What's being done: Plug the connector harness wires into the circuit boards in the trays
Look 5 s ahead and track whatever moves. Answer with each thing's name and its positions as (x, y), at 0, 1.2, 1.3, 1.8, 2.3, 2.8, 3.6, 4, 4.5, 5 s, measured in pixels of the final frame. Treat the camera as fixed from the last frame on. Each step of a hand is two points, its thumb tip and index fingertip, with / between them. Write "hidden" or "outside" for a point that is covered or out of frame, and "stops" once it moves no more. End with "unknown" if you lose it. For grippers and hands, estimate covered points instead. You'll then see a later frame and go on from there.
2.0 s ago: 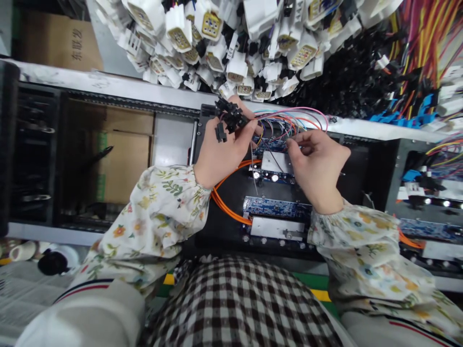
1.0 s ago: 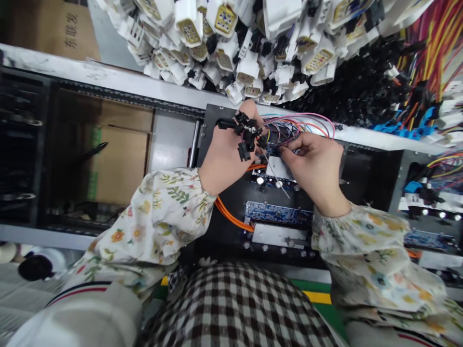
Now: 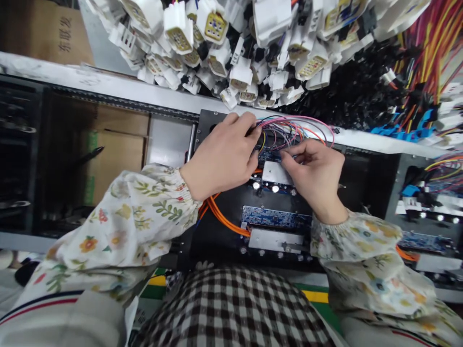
blue-connector wire harness: hidden (436, 142) (360, 207) (257, 191) (219, 153) (213, 156) (217, 149) (229, 151) (227, 154) (224, 160)
left hand: (254, 152)/(259, 134) (323, 146)/(373, 117) (383, 182)/outside (309, 209)/(308, 211) (272, 159)/(262, 158) (286, 164)/(265, 162) (275, 150)/(260, 152) (276, 148)/(262, 149) (275, 150)/(267, 147) (277, 158)/(266, 155)
right hand: (284, 153)/(285, 157) outside/(427, 146) (447, 188)/(405, 203) (337, 273)/(329, 253) (363, 172)/(360, 172) (344, 166)/(344, 168) (340, 169)/(343, 173) (325, 204)/(325, 203) (331, 174)/(334, 178) (336, 171)/(345, 168)

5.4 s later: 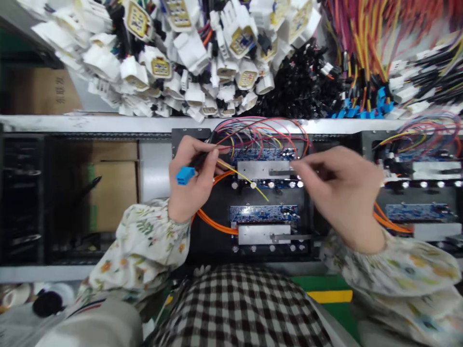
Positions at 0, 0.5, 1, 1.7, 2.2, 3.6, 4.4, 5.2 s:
blue-connector wire harness: (194, 169) (207, 171) (209, 167) (207, 161) hidden (190, 153) stops
wire harness with white and yellow six-pin connector: hidden hidden hidden hidden hidden (171, 259) (175, 229) (168, 222)
left hand: (220, 152)/(213, 152) (213, 151)/(210, 158) (208, 154)/(208, 160) (207, 156)/(207, 157) (215, 175)/(208, 154) (217, 258)/(219, 257) (205, 237)/(205, 235) (199, 229)/(202, 227)
right hand: (282, 169)/(289, 166) (242, 155)/(243, 158) (242, 158)/(242, 159) (241, 161)/(241, 162) (219, 136)/(219, 140) (279, 275)/(277, 261) (232, 256)/(229, 260) (265, 224)/(271, 223)

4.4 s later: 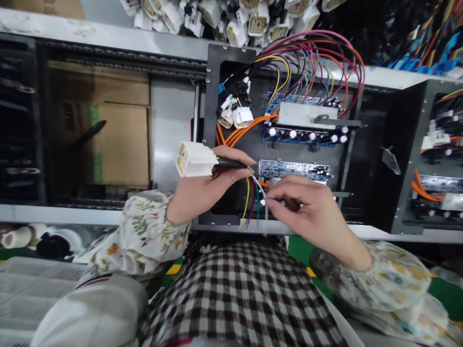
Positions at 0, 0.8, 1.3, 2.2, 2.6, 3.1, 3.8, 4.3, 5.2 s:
wire harness with white and yellow six-pin connector: (211, 162) (201, 155) (213, 151) (216, 156) (211, 148) (220, 156) (224, 151) (221, 151) (226, 163)
left hand: (250, 169)/(253, 166) (242, 163)/(247, 158) (247, 167)/(248, 162) (243, 159)/(243, 153) (241, 155)/(243, 158) (242, 161)/(241, 157) (245, 162)/(247, 160) (243, 159)/(242, 158) (248, 158)/(242, 162)
right hand: (272, 200)/(269, 204) (314, 168)/(318, 169) (294, 165)/(295, 166) (292, 167)/(297, 166) (273, 179)/(277, 181) (269, 172)/(271, 175) (267, 167)/(266, 166) (253, 203)/(259, 201) (260, 177)/(258, 176)

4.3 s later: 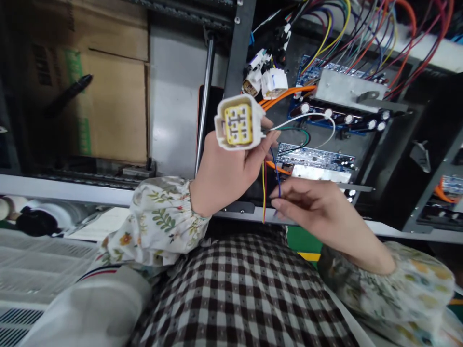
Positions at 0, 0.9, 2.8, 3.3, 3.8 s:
wire harness with white and yellow six-pin connector: (245, 125) (246, 142) (245, 132) (256, 135) (261, 120)
left hand: (275, 137)/(272, 136) (284, 135)/(272, 140) (281, 134)/(276, 134) (276, 136)/(278, 135) (278, 135)/(273, 146)
right hand: (274, 191)/(281, 189) (281, 163)/(277, 162) (293, 160)/(290, 158) (284, 176)/(292, 172) (296, 162)/(299, 157)

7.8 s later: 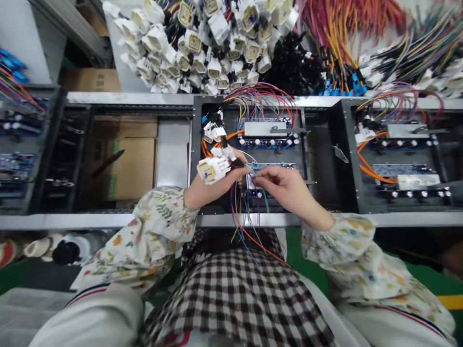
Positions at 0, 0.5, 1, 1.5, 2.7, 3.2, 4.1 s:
multicolored wire harness with several white connectors: (221, 167) (206, 170) (207, 184) (195, 176) (197, 167) (197, 167) (190, 177)
left hand: (245, 165)/(244, 167) (234, 154)/(232, 158) unknown
right hand: (257, 179)/(254, 177) (271, 159)/(278, 162) (263, 162)/(269, 163) (250, 164)/(251, 164) (283, 159)/(283, 160) (273, 162)/(273, 165) (286, 159)/(288, 161)

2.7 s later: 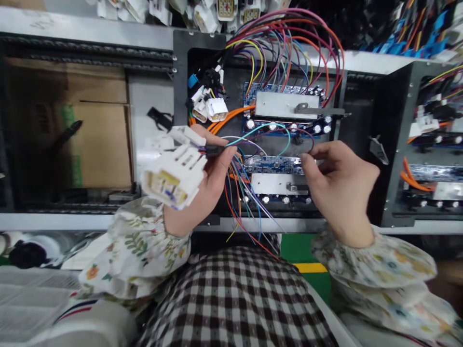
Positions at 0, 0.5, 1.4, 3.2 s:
multicolored wire harness with several white connectors: (184, 164) (184, 163) (174, 180) (180, 169)
left hand: (233, 150)/(225, 161) (238, 149)/(234, 160) (238, 146)/(235, 150) unknown
right hand: (309, 157)/(307, 158) (291, 158)/(291, 162) (311, 157)/(313, 159) (278, 164)/(281, 166)

